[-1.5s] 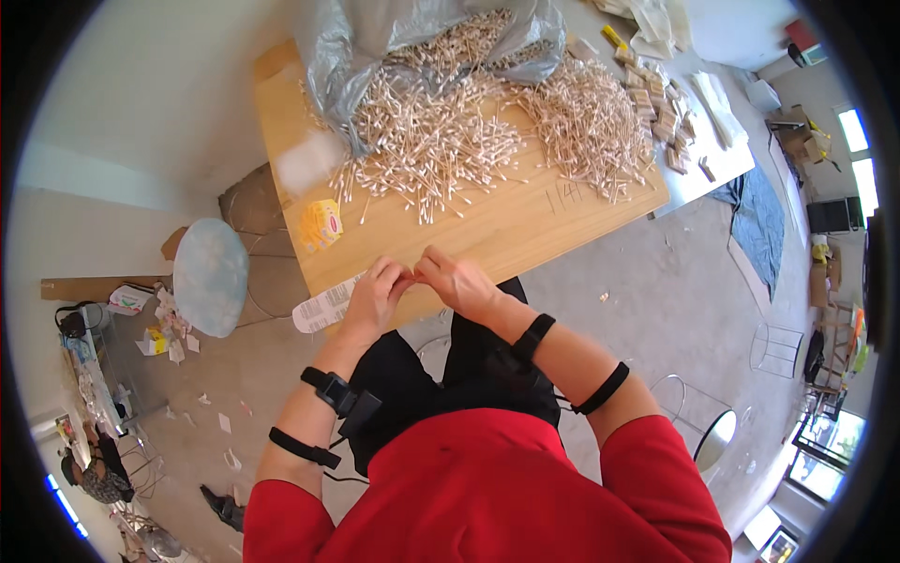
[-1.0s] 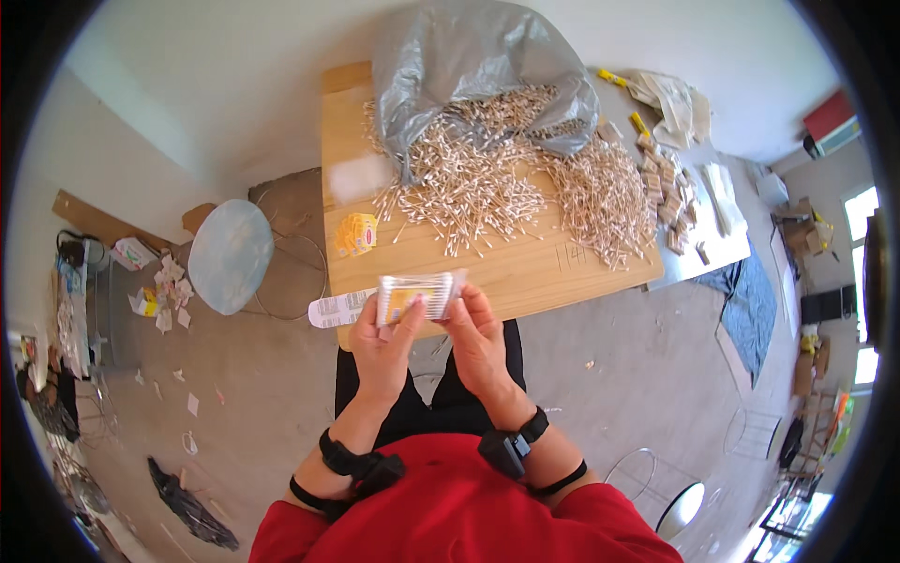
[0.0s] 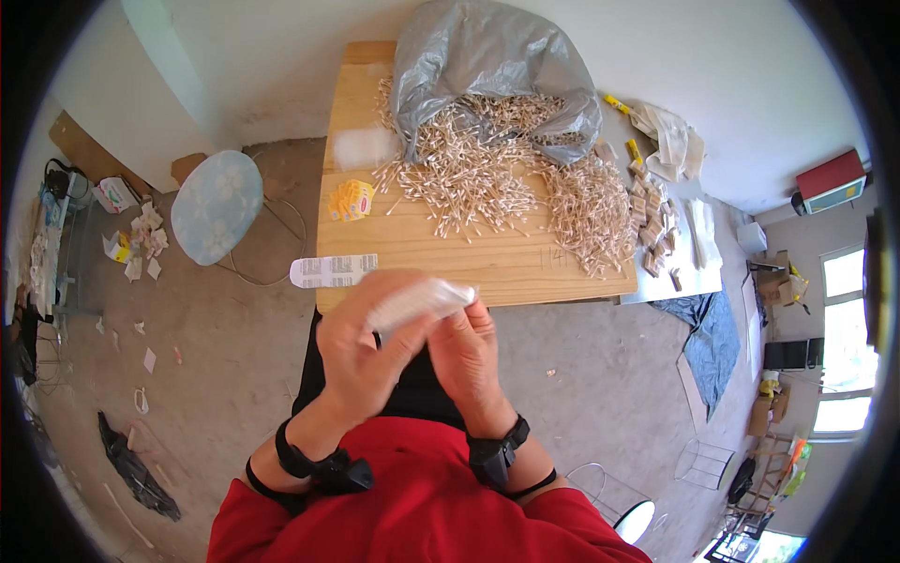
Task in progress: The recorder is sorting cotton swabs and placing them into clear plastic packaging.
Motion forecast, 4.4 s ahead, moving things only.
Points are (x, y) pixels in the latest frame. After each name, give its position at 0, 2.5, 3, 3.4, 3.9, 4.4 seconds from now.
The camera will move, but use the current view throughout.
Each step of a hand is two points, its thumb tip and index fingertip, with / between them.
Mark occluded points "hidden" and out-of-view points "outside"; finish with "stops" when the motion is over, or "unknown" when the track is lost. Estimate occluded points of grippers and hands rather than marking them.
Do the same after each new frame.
filled clear pack of cotton swabs: (420, 303) (662, 240) hidden hidden hidden hidden
small clear plastic bag: hidden hidden (361, 148) (379, 130) (350, 243) (315, 313)
left hand: (419, 315)/(414, 278) (381, 302)/(380, 301) (347, 169)/(340, 166) (363, 161)/(360, 159) (349, 264)/(343, 251) (331, 312)/(326, 306)
right hand: (450, 303)/(443, 289) (666, 240)/(662, 238) (515, 349)/(507, 343) (482, 301)/(478, 289) (380, 266)/(387, 269) (353, 312)/(359, 298)

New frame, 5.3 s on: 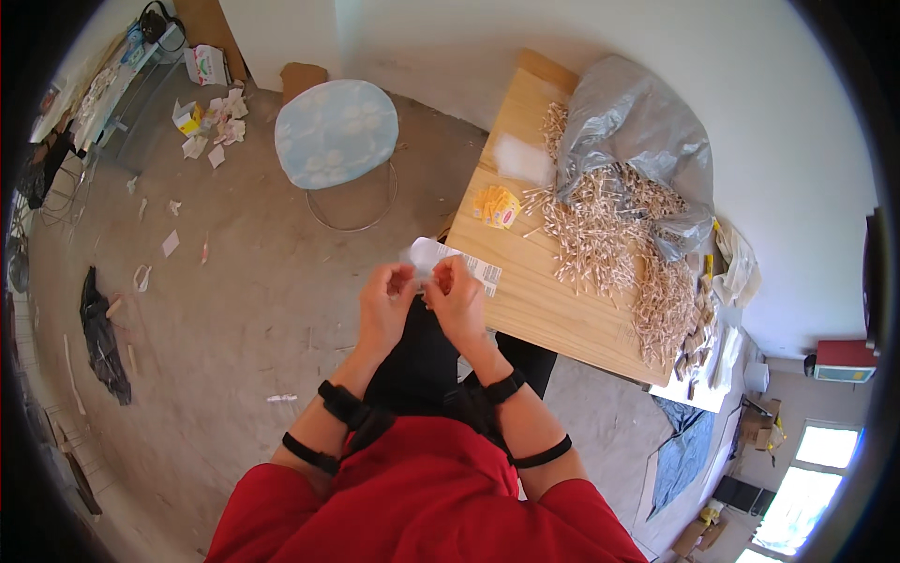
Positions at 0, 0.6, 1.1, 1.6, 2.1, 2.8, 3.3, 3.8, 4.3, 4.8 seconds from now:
small clear plastic bag: (419, 267) (400, 224) (398, 224) (420, 254) (434, 259) stops
small bunch of cotton swabs: hidden hidden hidden hidden hidden hidden hidden hidden (515, 286) (505, 308)
left hand: (410, 283)/(406, 271) (404, 249)/(401, 240) (418, 265)/(414, 253) (419, 266)/(419, 271) (426, 278)/(423, 283) (492, 283)/(492, 271) (512, 258)/(512, 237) (515, 272)/(514, 267) (498, 285)/(502, 279) (496, 305)/(498, 299)
right hand: (425, 284)/(436, 268) (441, 314)/(453, 282) (416, 239)/(421, 220) (434, 250)/(436, 246) (443, 249)/(444, 248) (548, 250)/(553, 250) (541, 305)/(549, 300) (525, 302)/(528, 298) (536, 305)/(539, 302) (529, 290)/(532, 292)

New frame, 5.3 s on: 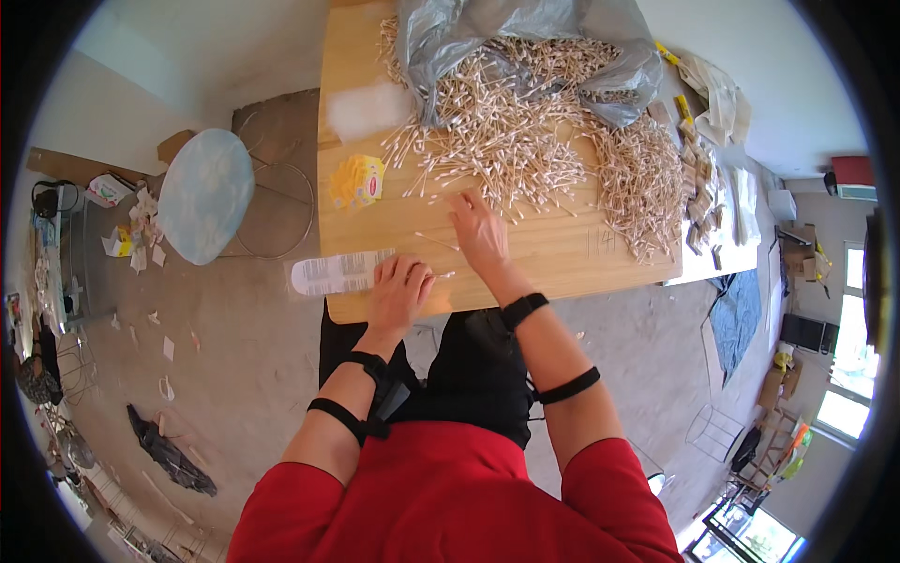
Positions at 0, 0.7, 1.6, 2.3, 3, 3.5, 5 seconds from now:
right hand: (448, 216)/(451, 215) (448, 208)/(450, 205) (443, 247)/(448, 247) (464, 231)/(472, 234) (455, 238)/(462, 236) (454, 249)/(459, 247) (468, 218)/(476, 222)

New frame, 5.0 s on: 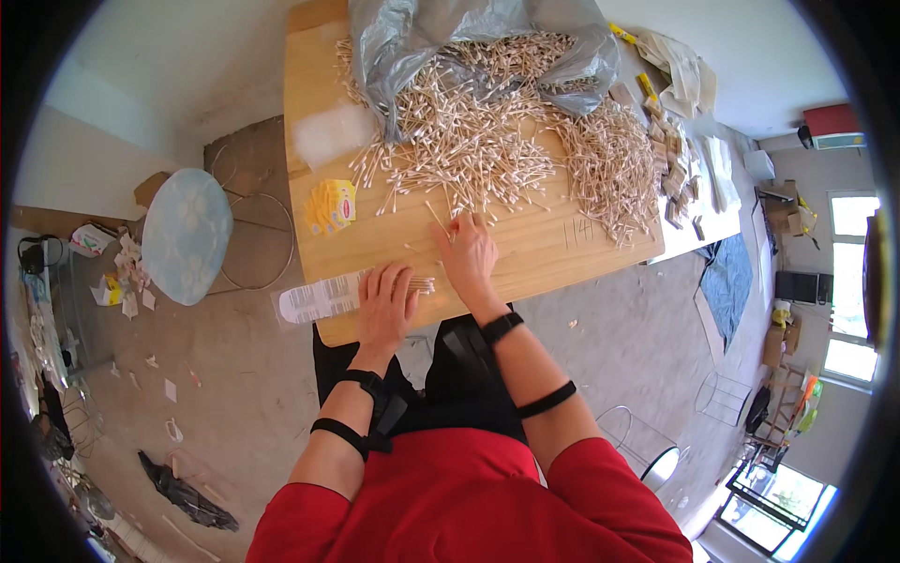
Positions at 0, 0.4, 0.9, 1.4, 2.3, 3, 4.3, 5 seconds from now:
right hand: (445, 226)/(454, 229) (444, 256)/(451, 251) (452, 240)/(456, 242) (440, 238)/(446, 238) (448, 252)/(450, 251) (445, 248)/(455, 243) (452, 242)/(459, 241) (419, 215)/(433, 211)

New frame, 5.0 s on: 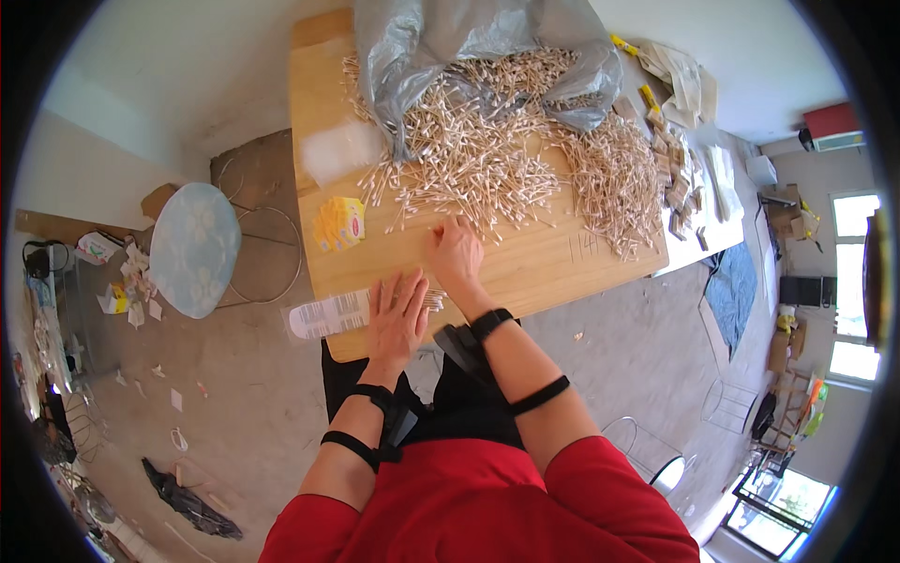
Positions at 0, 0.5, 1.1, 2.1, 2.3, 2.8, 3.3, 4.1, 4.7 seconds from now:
small bunch of cotton swabs: (430, 300) (437, 300) (432, 298) (426, 284) (425, 287) (425, 284) (374, 304) (370, 298) (364, 299)
left hand: (423, 311)/(425, 280) (425, 311)/(427, 282) (423, 310)/(421, 274) (419, 288)/(391, 250) (410, 275)/(388, 246) (409, 273)/(396, 245) (360, 293)/(347, 266) (402, 349)/(365, 299) (368, 333)/(333, 302)
right hand: (429, 233)/(443, 228) (459, 246)/(463, 244) (412, 220)/(419, 219) (465, 276)/(462, 259) (453, 274)/(448, 255) (450, 267)/(445, 251) (392, 289)/(379, 276) (379, 313)/(374, 277) (388, 308)/(378, 274)

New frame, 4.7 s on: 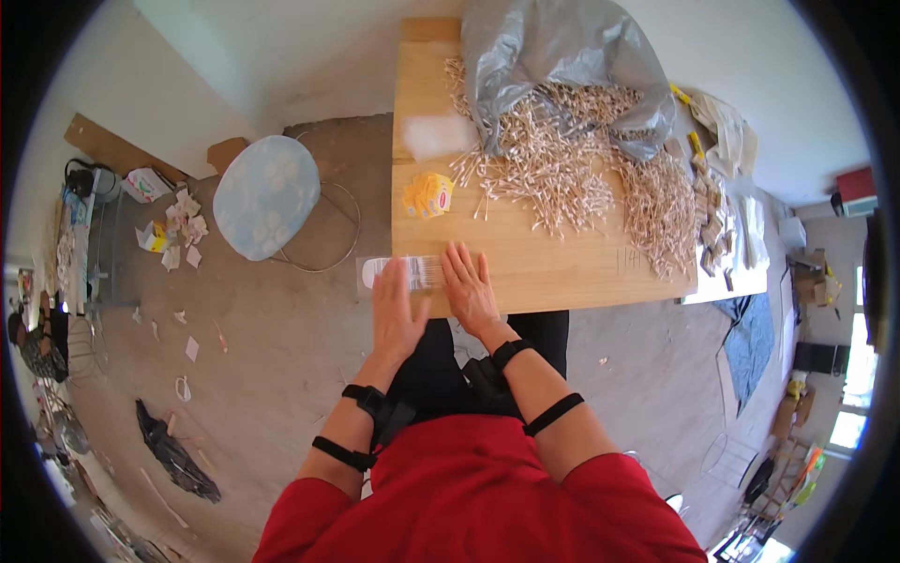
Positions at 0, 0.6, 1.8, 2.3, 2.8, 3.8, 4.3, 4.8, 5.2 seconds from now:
left hand: (428, 300)/(405, 263) (406, 275)/(397, 276) (396, 275)/(380, 276) (392, 273)/(386, 277) (407, 271)/(385, 272) (410, 274)/(377, 277) (393, 274)/(379, 273) stops
right hand: (447, 285)/(445, 251) (446, 286)/(443, 253) (403, 300)/(413, 253) (443, 301)/(451, 267) (425, 316)/(435, 271) (426, 316)/(431, 277) (419, 318)/(420, 282) (423, 309)/(425, 273) (422, 307)/(424, 271)

